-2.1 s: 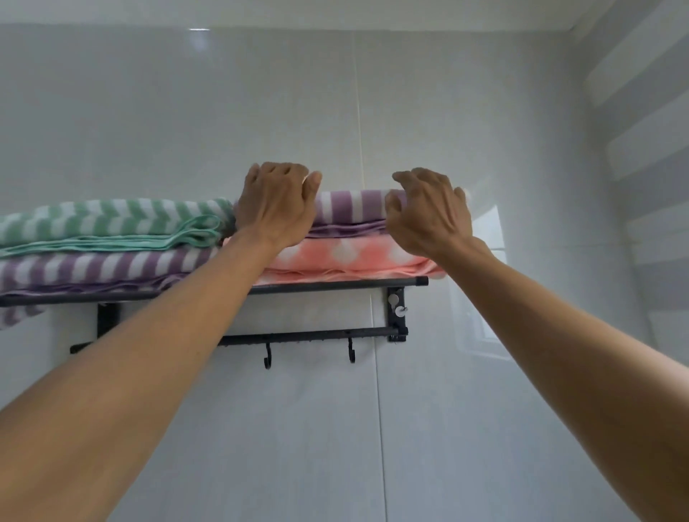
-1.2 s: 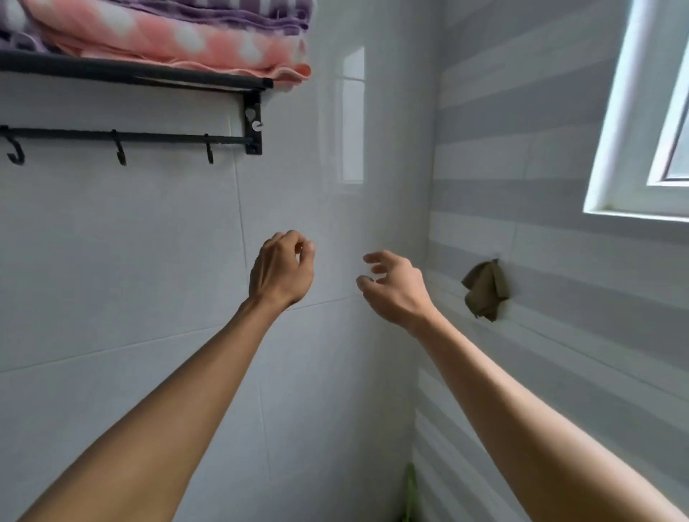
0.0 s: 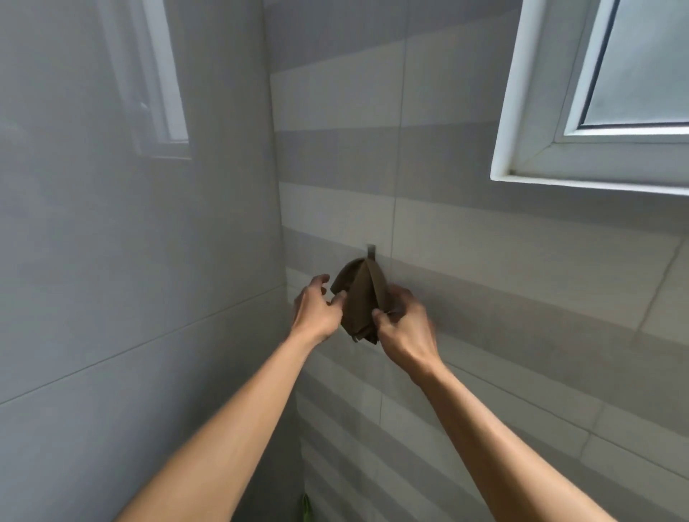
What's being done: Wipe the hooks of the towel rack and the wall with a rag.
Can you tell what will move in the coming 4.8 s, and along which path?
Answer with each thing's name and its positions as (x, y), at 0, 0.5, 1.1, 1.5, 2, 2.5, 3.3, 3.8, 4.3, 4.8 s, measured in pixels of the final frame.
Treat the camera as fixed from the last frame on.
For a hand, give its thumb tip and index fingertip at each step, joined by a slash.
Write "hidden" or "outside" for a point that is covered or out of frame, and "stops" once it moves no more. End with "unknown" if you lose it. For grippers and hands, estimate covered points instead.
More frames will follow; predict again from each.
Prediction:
brown cloth rag: (362, 298) (358, 289) (315, 340) outside hidden hidden hidden hidden outside hidden
left hand: (346, 290)/(329, 275) (349, 276)/(351, 282) (301, 320)/(305, 346) outside unknown
right hand: (375, 311)/(383, 289) (370, 291)/(367, 285) (331, 338)/(308, 368) outside unknown

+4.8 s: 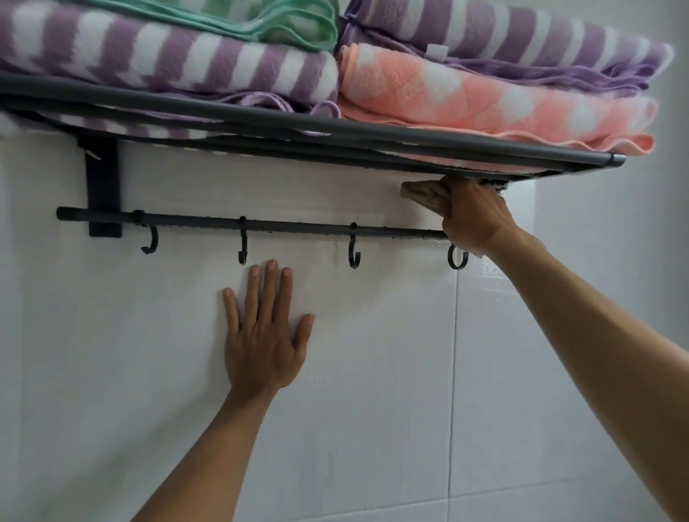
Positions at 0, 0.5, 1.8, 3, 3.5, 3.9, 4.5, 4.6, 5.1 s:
brown cloth rag: (433, 195) (427, 203) (178, 190) (212, 196) (213, 205) (287, 217) (323, 203) (319, 214) (336, 213)
right hand: (450, 207)/(438, 193) (425, 203)/(435, 196) (198, 188)/(182, 182) (239, 189)/(206, 186) (227, 203)/(214, 206) (294, 213)/(274, 216) (331, 199)/(316, 197) (332, 204)/(308, 203) (351, 209)/(333, 203)

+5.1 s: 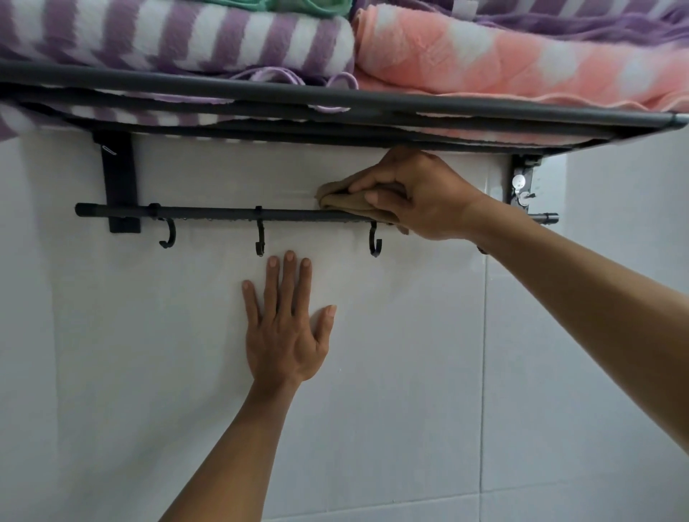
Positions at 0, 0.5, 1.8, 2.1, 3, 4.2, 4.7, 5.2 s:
brown cloth rag: (355, 198) (448, 198) (525, 280) (494, 244) (486, 255) (428, 236) stops
right hand: (371, 193)/(352, 188) (456, 191)/(436, 191) (568, 264)/(521, 271) (534, 233)/(511, 227) (516, 238)/(511, 230) (445, 223)/(454, 213) (448, 232)/(455, 220) (450, 237)/(436, 215)

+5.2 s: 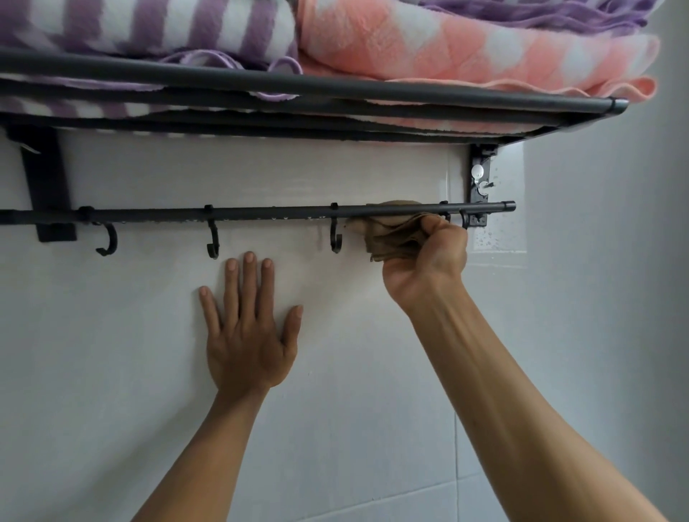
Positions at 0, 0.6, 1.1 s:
brown cloth rag: (392, 231) (369, 270) (274, 247)
right hand: (413, 230)/(397, 207) (384, 260)/(376, 256) (288, 236)/(284, 224)

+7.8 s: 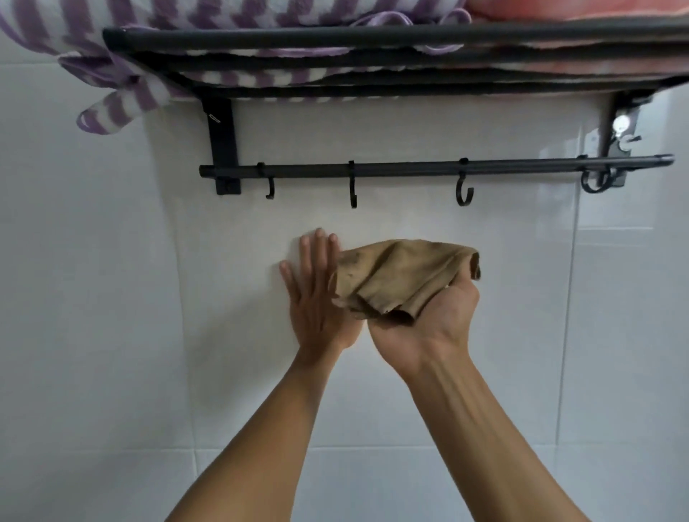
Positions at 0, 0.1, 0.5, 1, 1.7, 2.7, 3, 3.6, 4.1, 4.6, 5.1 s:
brown cloth rag: hidden (439, 288) (567, 253) (544, 256) (425, 238) (262, 264) (271, 308) (383, 297) (526, 324) (517, 375) (329, 369)

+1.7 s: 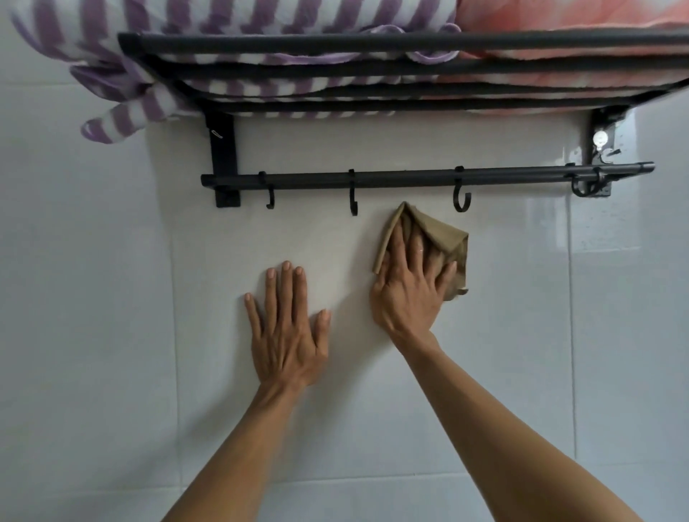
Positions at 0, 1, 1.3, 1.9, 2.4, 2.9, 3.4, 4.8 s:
brown cloth rag: (423, 248) (259, 277) (267, 324) (383, 310) (530, 333) (525, 389) (329, 387) (254, 391)
left hand: (321, 311)/(293, 271) (259, 335)/(229, 307) (268, 366)/(233, 337) (272, 375)/(253, 344) (281, 379)/(262, 348) (285, 396)/(268, 364) (256, 400)/(246, 364) (240, 340)/(244, 323)
right hand: (388, 261)/(400, 223) (242, 310)/(223, 270) (254, 358)/(239, 321) (381, 343)/(382, 303) (507, 362)/(527, 324) (494, 416)/(511, 381) (301, 425)/(314, 372) (265, 379)/(252, 351)

